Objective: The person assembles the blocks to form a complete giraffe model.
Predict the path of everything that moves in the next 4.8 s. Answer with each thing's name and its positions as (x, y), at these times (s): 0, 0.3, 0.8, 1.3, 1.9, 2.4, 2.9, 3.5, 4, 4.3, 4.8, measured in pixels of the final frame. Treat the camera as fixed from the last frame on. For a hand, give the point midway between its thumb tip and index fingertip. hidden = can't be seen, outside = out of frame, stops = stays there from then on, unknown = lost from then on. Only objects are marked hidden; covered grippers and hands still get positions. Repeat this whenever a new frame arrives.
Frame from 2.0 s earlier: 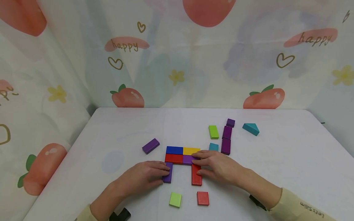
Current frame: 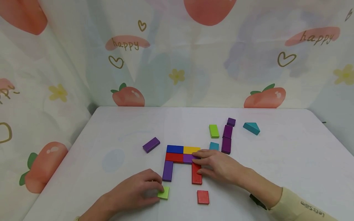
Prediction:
left hand: (169, 195) (170, 194) (171, 191) (171, 189) (172, 190) (177, 169) stops

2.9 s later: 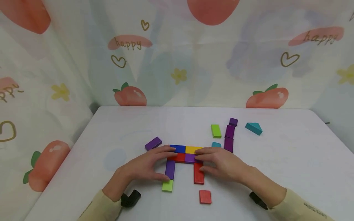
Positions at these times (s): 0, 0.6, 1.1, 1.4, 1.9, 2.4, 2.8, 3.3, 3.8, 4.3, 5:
red square block: (205, 197) (205, 197) (205, 197) (205, 198) (204, 194) (204, 193) (201, 191) stops
right hand: (203, 164) (209, 177) (211, 198) (210, 199) (208, 196) (207, 180) (205, 176) (208, 186) (209, 193) (205, 180) (202, 170)

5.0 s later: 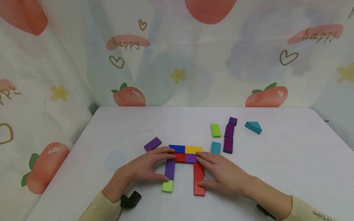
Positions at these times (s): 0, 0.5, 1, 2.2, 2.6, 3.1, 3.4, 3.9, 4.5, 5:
teal rectangular block: (215, 149) (215, 149) (215, 149) (215, 153) (212, 156) (209, 155) stops
right hand: (202, 170) (202, 169) (219, 152) (221, 155) (218, 158) (216, 157) (215, 156) (215, 157) (224, 146) (230, 145)

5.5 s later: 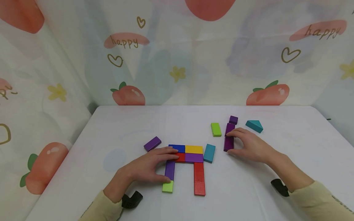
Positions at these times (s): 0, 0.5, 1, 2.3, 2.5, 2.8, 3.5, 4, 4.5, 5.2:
dark purple rectangular block: (229, 144) (229, 144) (223, 143) (212, 137) stops
right hand: (232, 144) (232, 144) (227, 143) (218, 136) stops

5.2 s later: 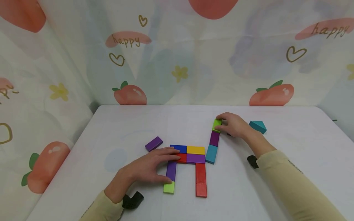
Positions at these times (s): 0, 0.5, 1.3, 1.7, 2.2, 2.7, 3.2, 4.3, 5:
dark purple rectangular block: hidden (232, 129) (232, 127) (228, 116) (222, 113) (220, 115) stops

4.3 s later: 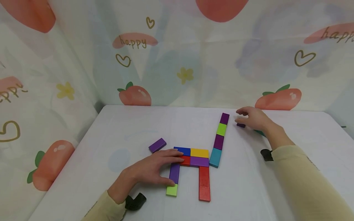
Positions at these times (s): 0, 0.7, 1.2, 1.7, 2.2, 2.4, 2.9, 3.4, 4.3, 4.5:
small purple square block: (241, 125) (241, 120) (238, 113) (233, 110) (229, 111) stops
right hand: (241, 116) (245, 119) (243, 112) (238, 109) (235, 110) (235, 111) (238, 112) (238, 111) (249, 117) (242, 116)

